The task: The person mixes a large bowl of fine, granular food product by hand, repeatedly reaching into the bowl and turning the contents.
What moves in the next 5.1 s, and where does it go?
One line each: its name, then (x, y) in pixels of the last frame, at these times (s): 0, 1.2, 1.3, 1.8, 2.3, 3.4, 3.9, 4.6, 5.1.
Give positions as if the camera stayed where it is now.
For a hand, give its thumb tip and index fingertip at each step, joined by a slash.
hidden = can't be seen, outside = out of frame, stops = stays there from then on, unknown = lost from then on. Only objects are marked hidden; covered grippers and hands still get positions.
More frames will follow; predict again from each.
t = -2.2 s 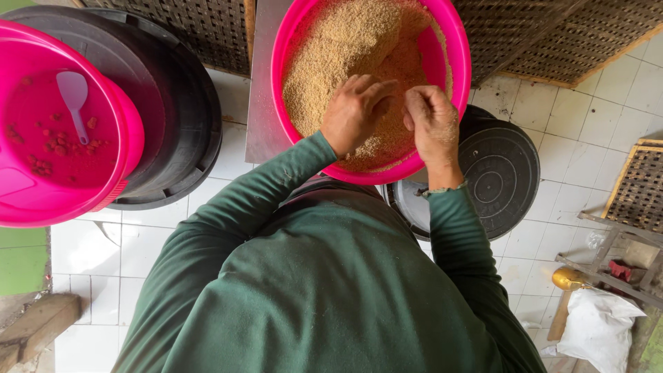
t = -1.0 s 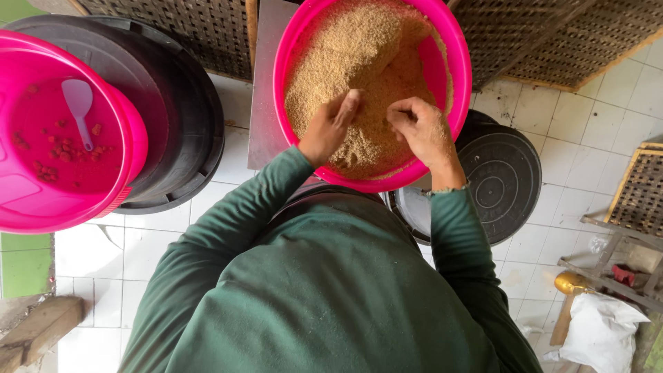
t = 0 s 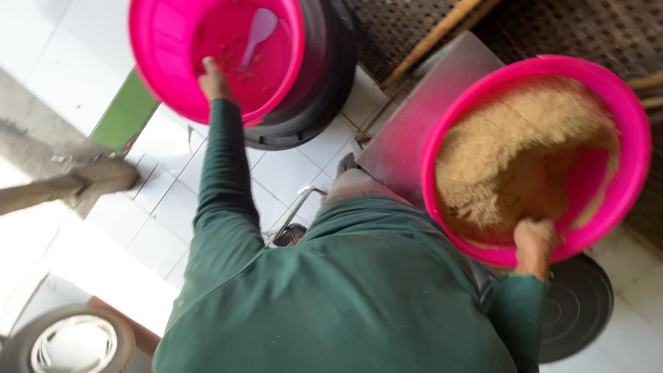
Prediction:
tan granular food mixture: (516, 155) (508, 150) (512, 148) (520, 152) (507, 146) (483, 130) (495, 131) stops
left hand: (201, 55)/(210, 65) (503, 193)/(514, 181) (524, 203)/(534, 192) (533, 208)/(548, 194) (493, 180)/(498, 170) (449, 138)/(448, 131) stops
right hand: (526, 218)/(536, 222) (538, 188)/(529, 182) (540, 191)/(528, 185) (541, 200)/(544, 189) (544, 169)/(547, 162) (530, 164)/(523, 153) (561, 160)/(563, 152) (511, 172)/(521, 157) (501, 176)/(511, 157)

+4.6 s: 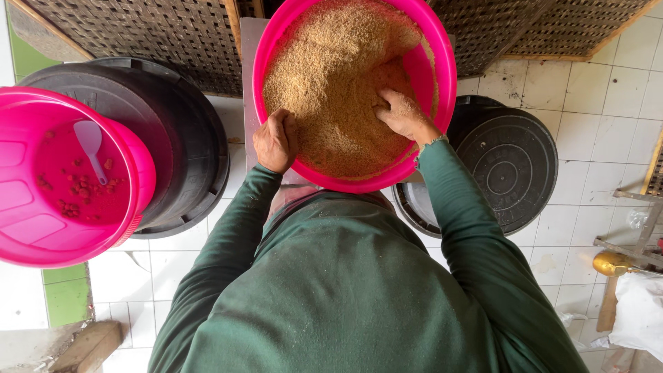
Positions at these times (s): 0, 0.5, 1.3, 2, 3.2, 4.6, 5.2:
left hand: (291, 117)/(285, 113) (291, 117)/(284, 112) (283, 108)/(286, 109) (354, 102)/(356, 87) (329, 109)/(335, 101) (368, 110)/(377, 105) (362, 109)/(371, 107)
right hand: (375, 110)/(378, 93) (367, 120)/(366, 99) (349, 112)/(347, 101) (375, 102)/(363, 94) (344, 106)/(345, 102) (383, 110)/(382, 103) (386, 105)/(385, 100)

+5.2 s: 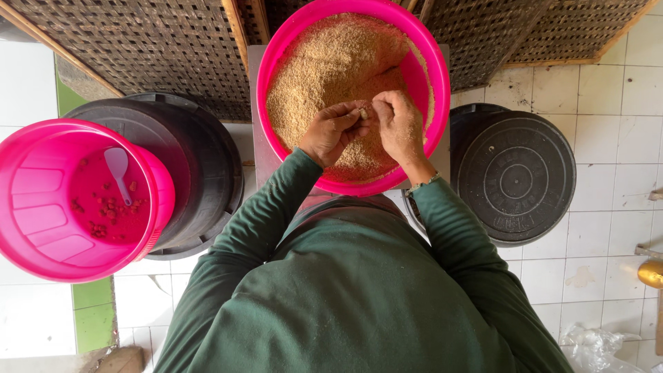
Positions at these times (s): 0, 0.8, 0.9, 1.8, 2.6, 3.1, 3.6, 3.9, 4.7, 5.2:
tan granular food mixture: (342, 87) (342, 87) (342, 87) (342, 87) (342, 87) (342, 87) (342, 87) (331, 97) (335, 101) (335, 101)
small brown food clumps: (363, 114) hidden hidden hidden (337, 126) hidden hidden hidden hidden hidden
left hand: (354, 111)/(362, 109) (323, 86)/(363, 97) (323, 84)/(365, 98) (323, 82)/(357, 93) (325, 101)/(337, 111) (93, 194)/(99, 189) (168, 156)/(151, 155) (270, 126)/(240, 116) (280, 134)/(252, 124) (278, 137)/(252, 125)
right hand: (376, 106)/(375, 102) (358, 131)/(349, 109) (360, 128)/(350, 111) (371, 114)/(370, 101) (358, 129)/(356, 115) (381, 135)/(384, 124) (378, 102)/(381, 88) (381, 83)/(377, 70) (375, 104)/(376, 86) (382, 96)/(377, 86)

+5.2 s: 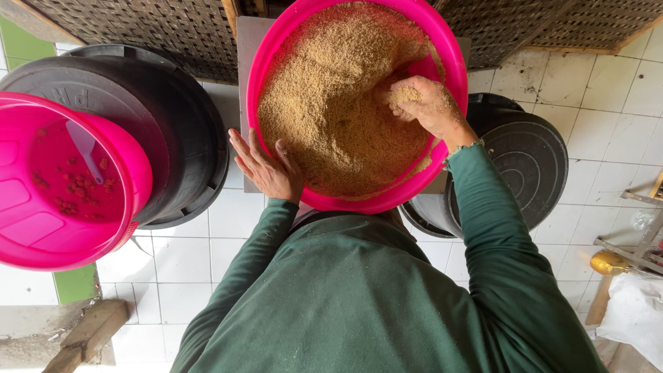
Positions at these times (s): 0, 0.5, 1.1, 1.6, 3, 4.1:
left hand: (277, 142)/(248, 127) (280, 144)/(251, 129) (279, 144)/(252, 128) (279, 141)/(252, 126) (283, 142)/(256, 128) (396, 153)/(394, 140)
right hand: (399, 104)/(394, 90) (403, 85)/(401, 77) (397, 97)/(397, 96) (355, 121)/(360, 96) (400, 91)/(396, 85) (402, 143)/(401, 136)

